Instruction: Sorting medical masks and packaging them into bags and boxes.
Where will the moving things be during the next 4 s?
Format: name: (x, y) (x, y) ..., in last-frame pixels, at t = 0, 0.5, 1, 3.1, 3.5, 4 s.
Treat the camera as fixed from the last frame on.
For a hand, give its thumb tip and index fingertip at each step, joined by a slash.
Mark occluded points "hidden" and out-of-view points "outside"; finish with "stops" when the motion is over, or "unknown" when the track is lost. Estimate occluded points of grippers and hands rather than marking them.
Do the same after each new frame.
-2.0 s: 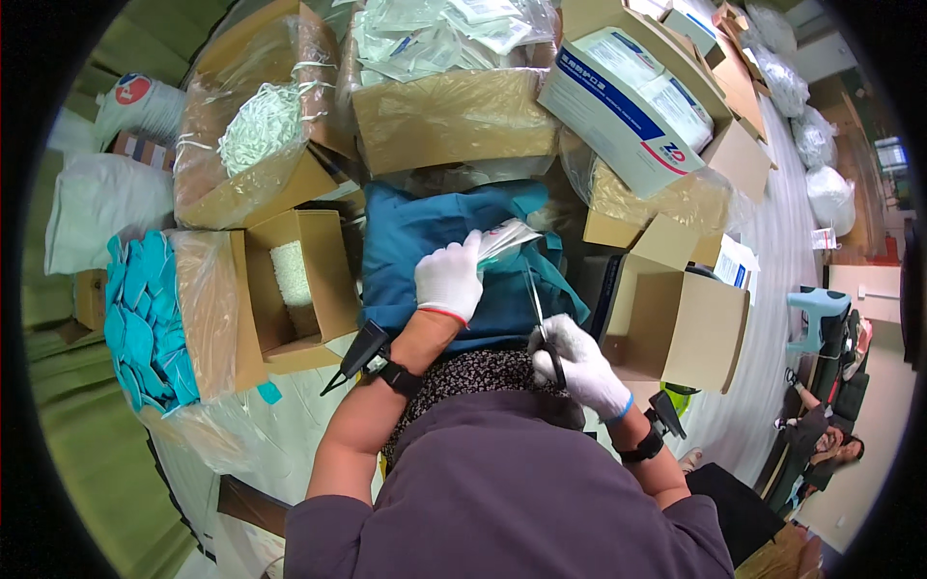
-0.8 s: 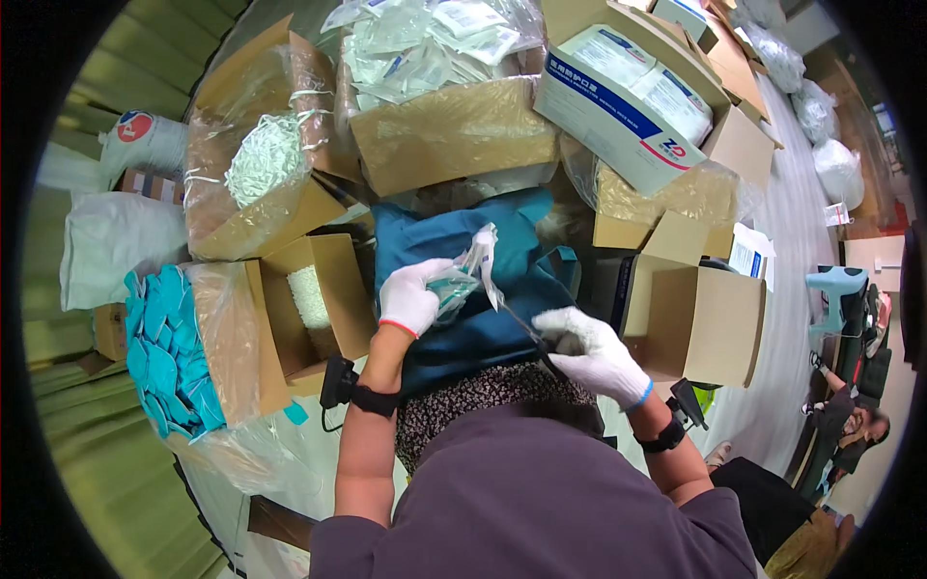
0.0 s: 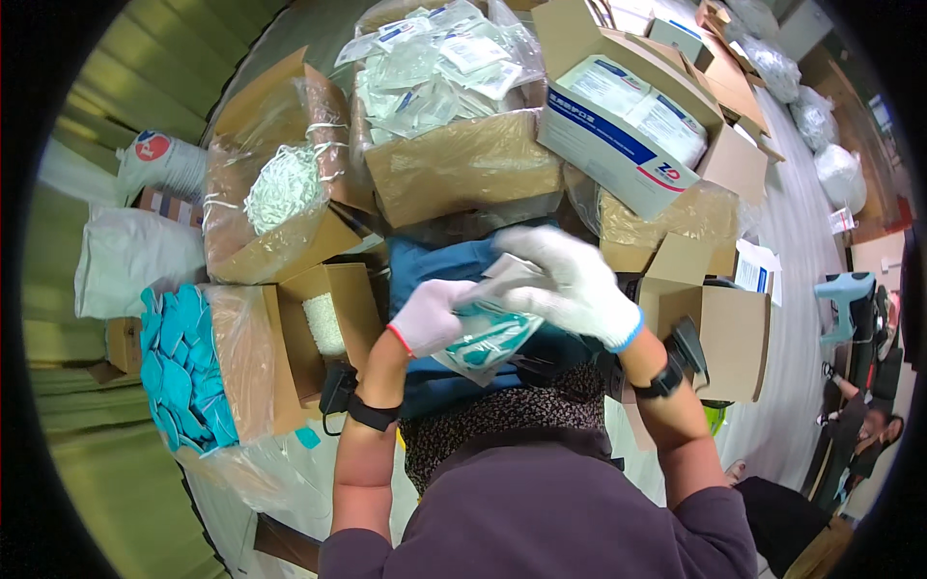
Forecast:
stack of white mask packets: (492, 321) (530, 350) (510, 332) (682, 351) (706, 355) (729, 373)
left hand: (481, 326)/(492, 300) (523, 294)/(510, 309) (469, 271)/(486, 282) (618, 348)/(614, 351) (637, 374)/(634, 375) (635, 349)/(629, 357)
right hand: (514, 301)/(517, 273) (518, 259)/(513, 262) (580, 209)/(571, 215) (718, 350)/(717, 361) (734, 372)/(732, 383) (761, 390)/(756, 386)

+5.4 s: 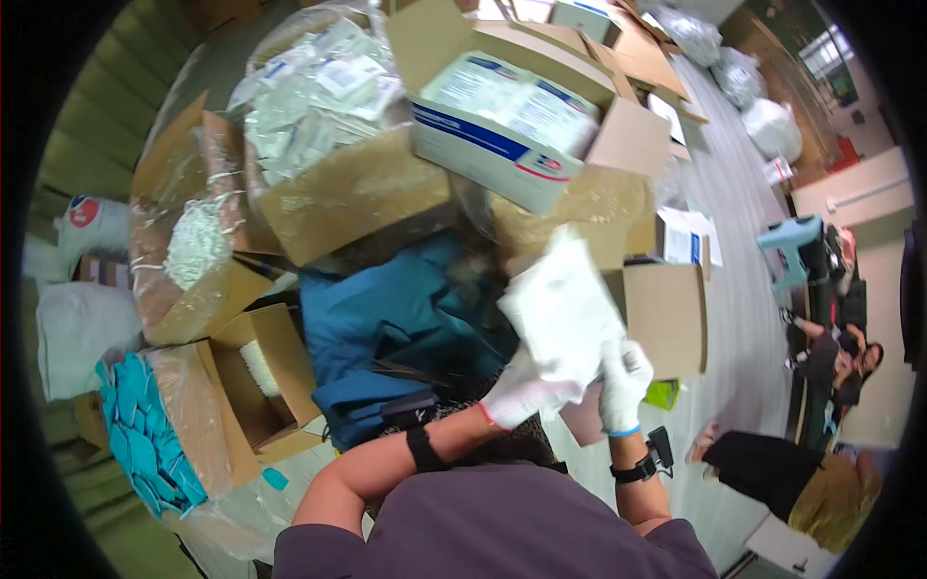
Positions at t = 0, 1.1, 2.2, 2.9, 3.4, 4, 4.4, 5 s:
black-handled scissors: (410, 373) (410, 373) (410, 373) (410, 373) (410, 373) (454, 382) (444, 376) (456, 382)
stack of white mask packets: (550, 119) (550, 119) (564, 120) (511, 248) (414, 321) (376, 320) (393, 335) (399, 331)
left hand: (574, 385)/(570, 342) (408, 97)/(397, 82) (537, 158)/(530, 143) (479, 299)/(467, 193) (398, 331)/(395, 324) (366, 334)/(365, 309) (395, 336)/(386, 326) (380, 339)/(380, 330)
right hand: (610, 345)/(607, 355) (563, 164)/(554, 155) (602, 79)/(606, 72) (542, 236)/(547, 226) (442, 351)/(439, 339) (497, 404)/(475, 380) (447, 402)/(450, 389) (460, 407)/(458, 383)

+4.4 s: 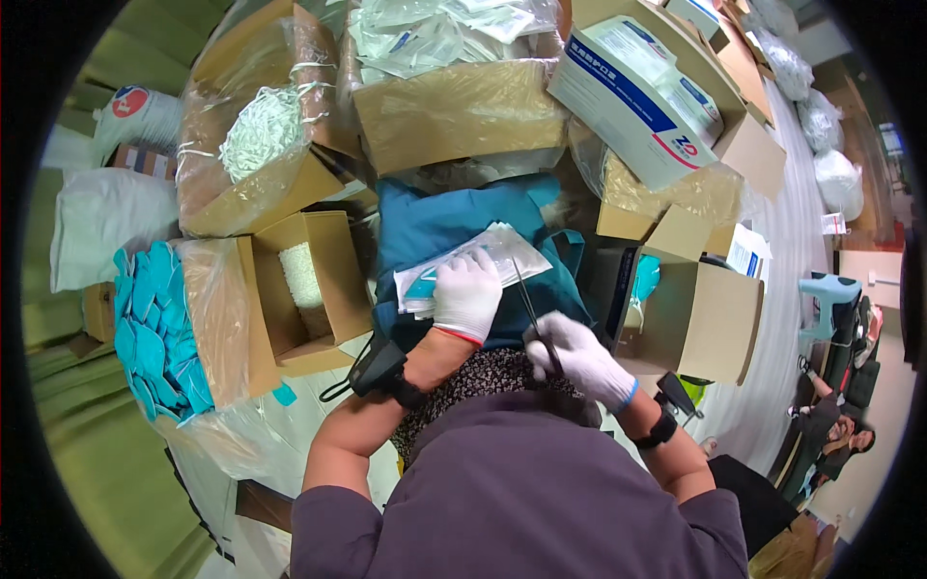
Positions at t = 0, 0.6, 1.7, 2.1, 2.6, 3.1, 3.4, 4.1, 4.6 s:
black-handled scissors: (536, 321) (541, 330) hidden hidden hidden (474, 291) stops
stack of white mask packets: (475, 268) (487, 264) (515, 291) (526, 293) (582, 302) (660, 301) (672, 305) (673, 321) (714, 327)
left hand: (478, 269)/(471, 257) (466, 268)/(465, 259) (527, 241)/(520, 230) (533, 235)/(513, 244) (556, 249)/(546, 268) (652, 245)/(638, 261) (655, 263)/(642, 273) (624, 252)/(616, 278) (619, 270)/(614, 285)
right hand: (530, 349)/(530, 337) (536, 357)/(536, 332) (520, 221)/(510, 219) (516, 177)/(512, 185) (660, 200)/(656, 204) (698, 337)/(726, 303) (690, 350)/(700, 325) (699, 344)/(699, 347) (740, 361)/(736, 356)

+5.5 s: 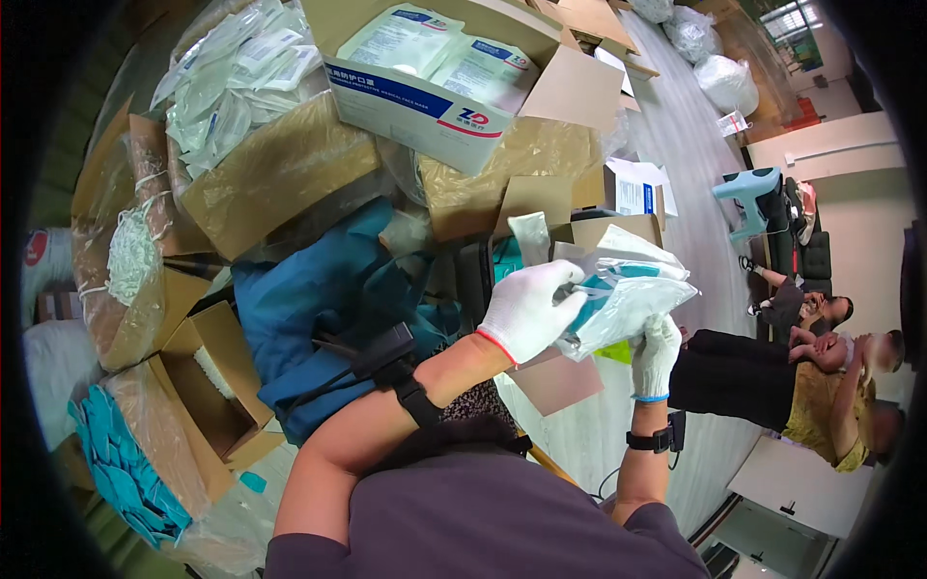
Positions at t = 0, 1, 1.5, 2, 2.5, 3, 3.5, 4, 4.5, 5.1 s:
stack of white mask packets: (620, 294) (408, 221) (234, 58) (243, 29) hidden hidden hidden hidden hidden hidden
stack of white mask packets: (485, 72) (485, 72) (485, 72) (485, 72) (485, 72) (485, 72) (485, 72) (485, 72) (462, 76) (455, 59)
left hand: (579, 294)/(576, 278) (399, 262)/(391, 250) (226, 75)/(225, 88) (212, 149)/(193, 141) (200, 187)/(187, 165) (202, 177)/(194, 157) (191, 224)/(185, 217) (251, 333)/(255, 323) (265, 342)/(271, 332) (268, 344)/(274, 336)
right hand: (656, 311)/(643, 316) (462, 298)/(451, 307) (320, 199)/(313, 167) (247, 89)/(232, 45) (294, 118)/(297, 107) (278, 92)/(283, 84) outside (462, 14)/(469, 27) (446, 22)/(453, 35) (439, 12)/(442, 9)

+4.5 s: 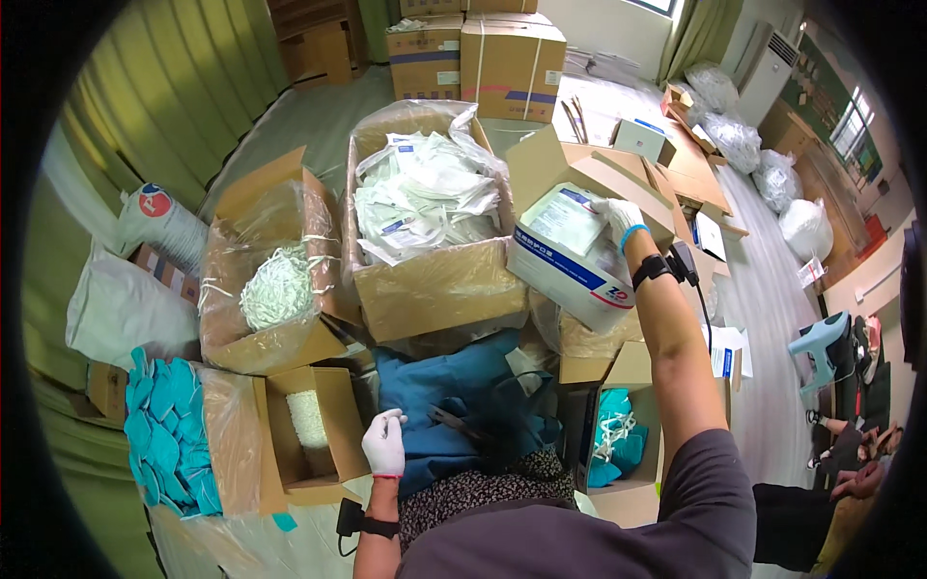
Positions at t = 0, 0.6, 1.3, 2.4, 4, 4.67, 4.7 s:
stack of white mask packets: (610, 253) (610, 243) (594, 239) (440, 431) (400, 390) (417, 427) (417, 425)
left hand: (397, 414)/(403, 409) (398, 417)/(404, 413) (424, 397)/(420, 379) (420, 459)/(412, 442) (314, 440)/(293, 428) (434, 446)/(410, 417) (429, 442)/(408, 419)
right hand: (600, 198)/(603, 209) (599, 193)/(600, 189) (660, 181)/(644, 170) (470, 438)/(452, 408) (450, 359)/(448, 364) (443, 419)/(424, 411) (442, 417)/(424, 409)

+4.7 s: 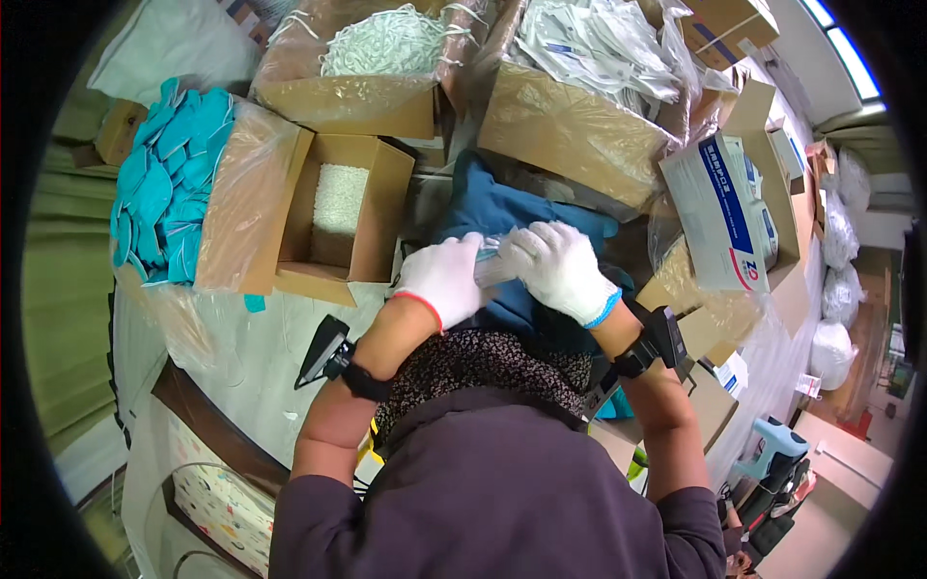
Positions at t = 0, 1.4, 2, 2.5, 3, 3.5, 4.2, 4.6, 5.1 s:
black-handled scissors: hidden (517, 347) (517, 338) (521, 339) (532, 335) (554, 318) (531, 315) (540, 324) hidden
stack of white mask packets: (491, 261) (476, 257) (477, 273) (482, 286) (499, 290) (438, 282) (458, 294) (476, 306) (500, 313)
left hand: (492, 287)/(478, 249) (468, 276)/(451, 272) (472, 297)/(467, 293) (483, 300)/(469, 305) (492, 315)/(483, 317) (446, 273)/(443, 271) (459, 290)/(463, 282) (480, 304)/(481, 294) (498, 295)/(485, 272)
right hand: (523, 266)/(511, 248) (504, 375)/(520, 350) (501, 344)/(510, 341) (510, 354)/(516, 343) (523, 369)/(531, 359) (551, 363)/(563, 327) (536, 347)/(546, 324) (553, 307)/(557, 271) (522, 273)/(520, 264)

